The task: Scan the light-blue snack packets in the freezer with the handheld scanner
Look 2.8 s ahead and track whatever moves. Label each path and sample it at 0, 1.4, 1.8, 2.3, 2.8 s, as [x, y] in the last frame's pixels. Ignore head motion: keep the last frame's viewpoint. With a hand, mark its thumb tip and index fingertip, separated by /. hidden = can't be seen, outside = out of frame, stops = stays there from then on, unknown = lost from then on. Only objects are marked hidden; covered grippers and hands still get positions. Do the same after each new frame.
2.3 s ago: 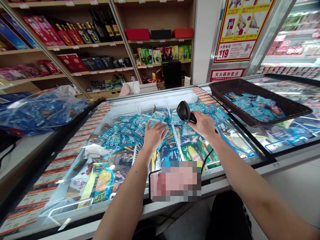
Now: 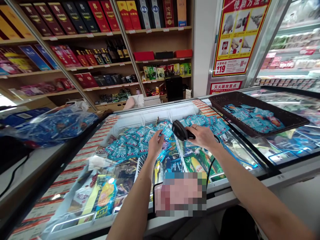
black handheld barcode scanner: [182, 131] [181, 135] [182, 136] [190, 128] [192, 126]
left hand: [165, 135]/[164, 131] [164, 134]/[164, 132] [164, 134]/[164, 132] [156, 136]/[154, 130] [164, 136]/[165, 131]
right hand: [188, 138]/[187, 129] [188, 143]/[187, 135] [189, 142]/[188, 134] [195, 136]/[196, 129] [196, 134]/[197, 127]

